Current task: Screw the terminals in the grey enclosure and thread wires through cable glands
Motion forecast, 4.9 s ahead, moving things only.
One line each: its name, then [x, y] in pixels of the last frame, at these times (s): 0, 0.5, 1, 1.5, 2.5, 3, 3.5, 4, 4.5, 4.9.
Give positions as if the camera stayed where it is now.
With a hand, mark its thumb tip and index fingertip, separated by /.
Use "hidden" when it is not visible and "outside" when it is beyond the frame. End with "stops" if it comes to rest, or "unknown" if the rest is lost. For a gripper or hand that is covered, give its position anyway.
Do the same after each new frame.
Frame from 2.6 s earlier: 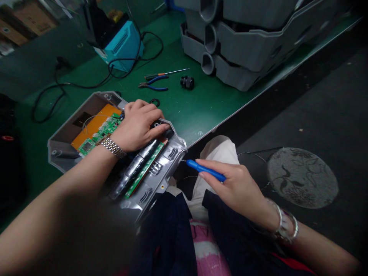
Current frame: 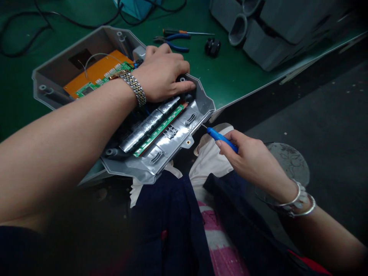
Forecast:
grey enclosure with circuit board: [125, 101] [125, 101] [124, 101] [123, 100] [123, 100] [122, 99] [122, 99] [122, 100] [121, 102] [119, 107]
blue deburring tool: [222, 140] [226, 140] [228, 135] [222, 148] [224, 137] [223, 135] [216, 146] [217, 148] [228, 145] [229, 80]
right hand: [217, 143]/[222, 146] [220, 136]/[219, 138] [223, 141]/[223, 126] [217, 151]/[216, 138] [220, 142]/[219, 127] [223, 140]/[221, 123] [214, 149]/[212, 135] [213, 151]/[211, 140] [223, 150]/[221, 141] [229, 84]/[233, 80]

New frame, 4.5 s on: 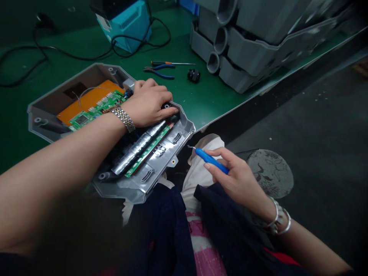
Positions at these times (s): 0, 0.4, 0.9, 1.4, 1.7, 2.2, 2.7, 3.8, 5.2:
grey enclosure with circuit board: [114, 129] [112, 133] [111, 132] [114, 127] [119, 125] [120, 123] [120, 135] [128, 139] [128, 138]
blue deburring tool: [211, 161] [209, 104] [204, 104] stops
black cable gland: [193, 75] [193, 75] [192, 75] [200, 150] [193, 146] [193, 145] [195, 149] hidden hidden
right hand: [206, 167]/[205, 158] [208, 108]/[212, 105] [189, 80]/[191, 69] [194, 157]/[204, 147] [188, 153]/[196, 145] [189, 150]/[195, 139] [188, 155]/[194, 140] [189, 154]/[183, 145] [186, 151]/[194, 149]

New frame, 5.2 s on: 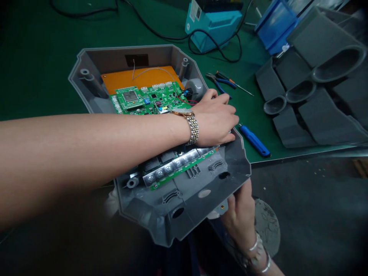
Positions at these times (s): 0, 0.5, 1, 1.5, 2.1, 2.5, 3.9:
right hand: [225, 186]/[227, 184] [233, 184]/[221, 180] [220, 186]/[226, 174] [232, 174]/[222, 197] [234, 182]/[220, 182] unknown

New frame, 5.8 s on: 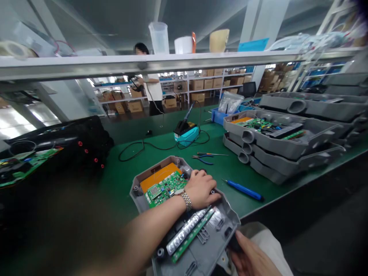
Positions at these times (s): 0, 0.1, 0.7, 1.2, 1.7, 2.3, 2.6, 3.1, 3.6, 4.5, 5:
grey enclosure with circuit board: [181, 213] [181, 212] [179, 209] [178, 208] [179, 208] [179, 207] [178, 207] [179, 205] [179, 206] [170, 195] [171, 194]
blue deburring tool: [243, 190] [243, 190] [243, 190] [243, 190] [243, 190] [243, 190] [243, 190] [243, 190] [243, 190] [243, 190] [253, 197]
black cable gland: [233, 242] [234, 243] [236, 240] [238, 240] [238, 240] [239, 241] [240, 241] [239, 244] [257, 254] [237, 171] [238, 173]
left hand: [225, 199]/[213, 192] [224, 198]/[214, 192] [224, 195]/[215, 191] [224, 196]/[214, 191] [224, 195]/[214, 191] [223, 196]/[214, 191] [224, 196]/[215, 191] [225, 197]/[216, 192] [224, 196]/[216, 192] [211, 180]/[202, 178] [210, 178]/[200, 177]
right hand: [234, 231]/[223, 238] [234, 236]/[227, 236] [238, 228]/[229, 248] [232, 241]/[235, 239] [233, 243]/[234, 237] [233, 243]/[236, 237] [233, 239]/[234, 242] [240, 230]/[234, 248] [252, 256]/[253, 242] [236, 177]/[239, 166] [254, 201]/[252, 199]

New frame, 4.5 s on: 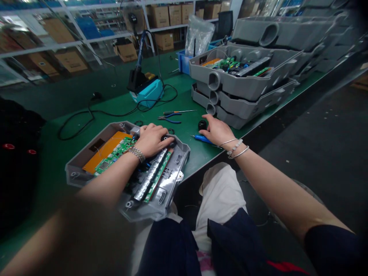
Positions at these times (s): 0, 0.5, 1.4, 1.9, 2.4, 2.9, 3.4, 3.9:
blue deburring tool: [204, 140] [215, 147] [197, 206] [191, 211] [194, 204] [193, 209] [191, 214] [191, 217]
left hand: [174, 139]/[166, 140] [174, 138]/[165, 139] [187, 151]/[182, 141] [188, 158]/[187, 138] [189, 157]/[185, 142] [189, 156]/[184, 143] [190, 154]/[183, 142] [190, 153]/[183, 142]
right hand: [201, 131]/[204, 120] [213, 149]/[212, 148] [195, 206]/[192, 204] [193, 220]/[182, 203] [192, 209]/[187, 197] [191, 213]/[186, 201] [189, 216]/[185, 208] [188, 220]/[184, 212]

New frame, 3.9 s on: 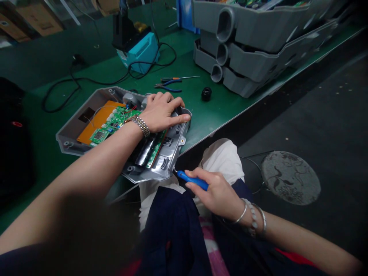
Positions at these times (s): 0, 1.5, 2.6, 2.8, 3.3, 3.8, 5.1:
grey enclosure with circuit board: [127, 134] [129, 132] [128, 130] [128, 131] [127, 130] [125, 132] [137, 133]
blue deburring tool: [192, 180] [192, 180] [194, 168] [192, 175] [191, 177] [193, 172] [202, 169]
left hand: [191, 119]/[183, 110] [191, 116]/[184, 110] [192, 113]/[186, 110] [192, 114]/[185, 110] [192, 114]/[182, 109] [190, 112]/[180, 108] [190, 111]/[183, 109]
right hand: [189, 184]/[185, 179] [187, 183]/[186, 181] [191, 171]/[189, 169] [190, 177]/[188, 175] [190, 179]/[186, 176] [191, 174]/[187, 169] [196, 175]/[196, 170]

